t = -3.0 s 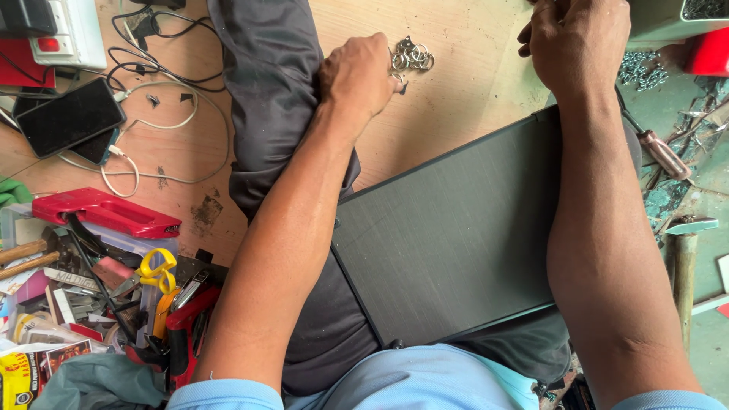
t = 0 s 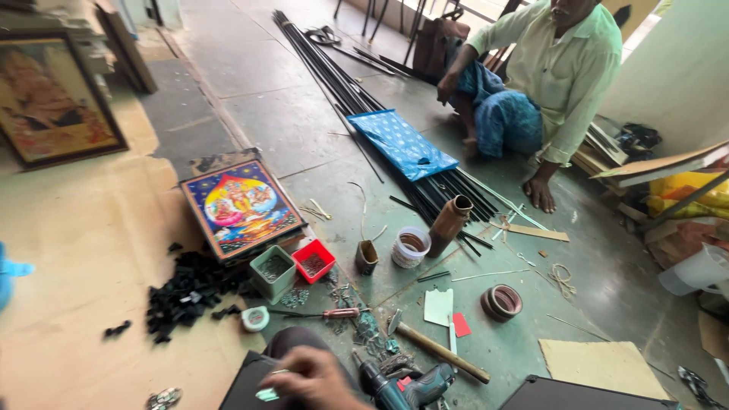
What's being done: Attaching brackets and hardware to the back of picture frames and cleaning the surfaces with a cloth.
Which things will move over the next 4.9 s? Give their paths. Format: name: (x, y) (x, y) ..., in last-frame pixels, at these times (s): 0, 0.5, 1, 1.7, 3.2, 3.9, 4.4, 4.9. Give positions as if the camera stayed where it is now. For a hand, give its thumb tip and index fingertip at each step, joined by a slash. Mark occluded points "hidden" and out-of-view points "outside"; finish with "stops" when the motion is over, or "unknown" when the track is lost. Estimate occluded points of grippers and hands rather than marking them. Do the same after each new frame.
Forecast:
metal ring hanger bracket: (277, 374) (385, 291) (355, 326) (290, 381) outside stops
right hand: (275, 381)/(281, 378) (393, 290)/(391, 294) (367, 313)/(364, 309) (294, 393)/(289, 392) outside/(237, 406) (248, 394)/(245, 388) (262, 390)/(250, 362) (246, 405)/(238, 385)

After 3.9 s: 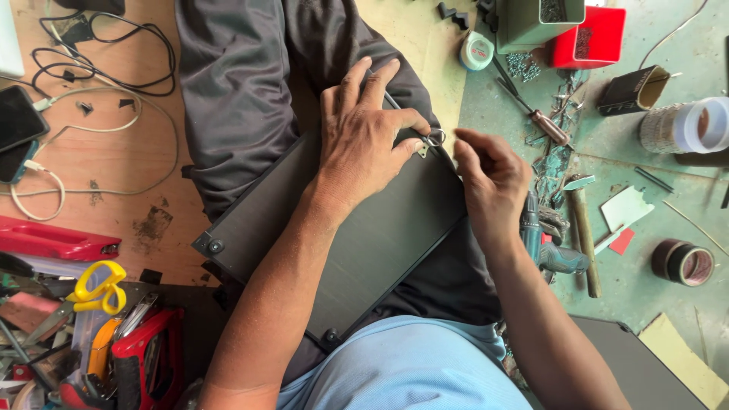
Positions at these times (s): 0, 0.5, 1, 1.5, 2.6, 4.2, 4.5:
black picture frame: (336, 228) (336, 225) (335, 227) (332, 226) (351, 209) (330, 214) (318, 208)
metal ring hanger bracket: (429, 142) (422, 144) (422, 145) (425, 148) (420, 132) (415, 128) (412, 131)
wooden-handled hammer: (584, 233) (584, 233) (584, 233) (584, 233) (584, 233) (584, 233) (571, 217)
left hand: (421, 148)/(424, 131) (414, 145)/(429, 134) (415, 144)/(426, 139) (417, 144)/(427, 138) (397, 147)/(414, 128) (411, 145)/(415, 141) (409, 149)/(413, 145)
right hand: (457, 146)/(456, 136) (477, 156)/(490, 118) (467, 156)/(473, 131) (443, 149)/(444, 137) (414, 174)/(415, 144) unknown

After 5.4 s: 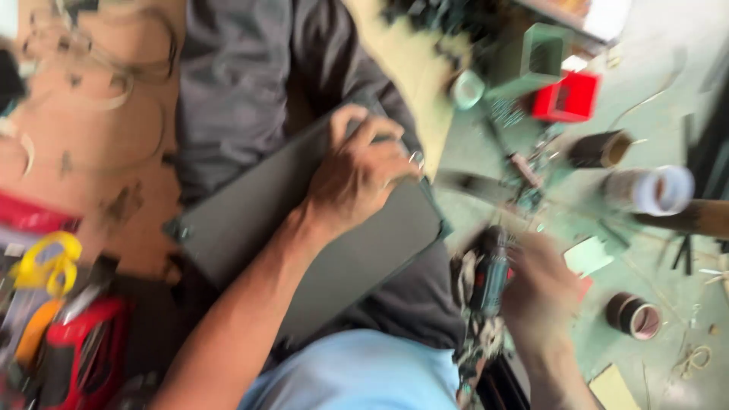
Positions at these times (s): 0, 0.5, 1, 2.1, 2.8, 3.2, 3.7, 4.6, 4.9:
black picture frame: (313, 228) (329, 205) (319, 226) (318, 217) (316, 214) (321, 219) (321, 238) (314, 241) (316, 244)
metal ring hanger bracket: (416, 163) (428, 148) (424, 156) (414, 155) (408, 145) (418, 161) (419, 177) stops
pile of metal ring hangers: hidden hidden hidden (370, 68) (424, 81) stops
wooden-handled hammer: (507, 216) (542, 197) (483, 190) (473, 232) stops
left hand: (410, 175)/(417, 170) (416, 161)/(429, 161) (414, 174)/(424, 168) (409, 172)/(418, 166) (406, 162)/(409, 159) (406, 163)/(413, 152) (410, 174)/(423, 171) stops
right hand: (537, 263)/(526, 248) (526, 226)/(532, 206) (467, 221)/(475, 202) (363, 82)/(359, 55) (470, 109)/(477, 91) (438, 186)/(441, 173) (447, 185)/(447, 187) (416, 187)/(423, 183) (423, 193)/(425, 183)

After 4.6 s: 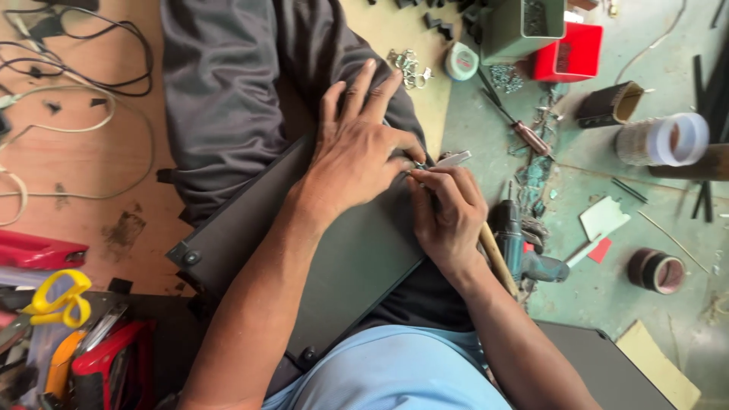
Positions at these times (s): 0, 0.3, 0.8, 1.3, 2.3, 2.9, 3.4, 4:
small metal screw: hidden hidden hidden hidden (520, 120) (466, 153) (421, 181) (405, 164)
right hand: (412, 178)/(419, 174) (419, 184)/(421, 175) (474, 147)/(480, 151) (514, 115)/(514, 114) (538, 98)/(544, 101) (484, 144)/(488, 145) (431, 176)/(434, 174) (405, 177)/(412, 171)

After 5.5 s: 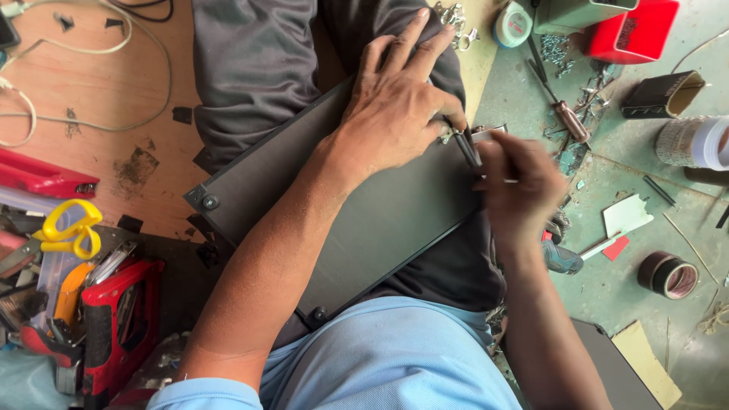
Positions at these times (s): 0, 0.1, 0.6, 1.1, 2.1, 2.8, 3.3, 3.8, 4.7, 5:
metal ring hanger bracket: (448, 134) (448, 132) (450, 130) (453, 133) (452, 138) (463, 139) (453, 137) (450, 146) (460, 140) (458, 138)
wooden-handled hammer: (487, 137) (487, 137) (493, 175) (529, 179) (490, 170) stops
teal cordless drill: (558, 255) (558, 255) (558, 255) (558, 255) (549, 239) (543, 251) (616, 253) (571, 200) (555, 180) (566, 177)
left hand: (446, 130)/(457, 126) (444, 129)/(457, 127) (445, 130)/(458, 126) (446, 131)/(461, 125) (450, 134)/(461, 130) (456, 135)/(466, 133) (447, 132)/(459, 132) (440, 137)/(453, 141) (442, 126)/(454, 129) (446, 125)/(456, 124)
right hand: (485, 143)/(491, 134) (518, 146)/(519, 143) (495, 200)/(506, 172) (539, 207)/(548, 177) (515, 241)/(519, 216) (532, 274)/(554, 236) (592, 272)/(588, 243) (576, 228)/(565, 207) (581, 215)/(585, 178) (578, 207)/(581, 163)

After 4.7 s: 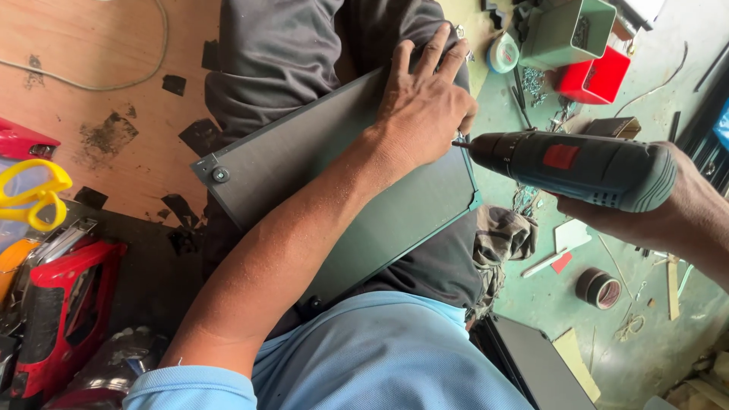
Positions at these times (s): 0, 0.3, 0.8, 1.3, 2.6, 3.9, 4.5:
teal cordless drill: (572, 169) (586, 164) (515, 250) (529, 241) (604, 206) stops
left hand: (443, 125)/(455, 129) (449, 123)/(458, 124) (452, 134)/(466, 124) (453, 139)/(466, 127) (444, 142)/(472, 121) (447, 143)/(482, 100) (447, 143)/(483, 98)
right hand: (565, 216)/(568, 183) (562, 209)/(566, 170) (513, 264)/(519, 236) (514, 248)/(513, 222) (507, 143)/(514, 140) (477, 133)/(480, 122) (473, 135)/(479, 121)

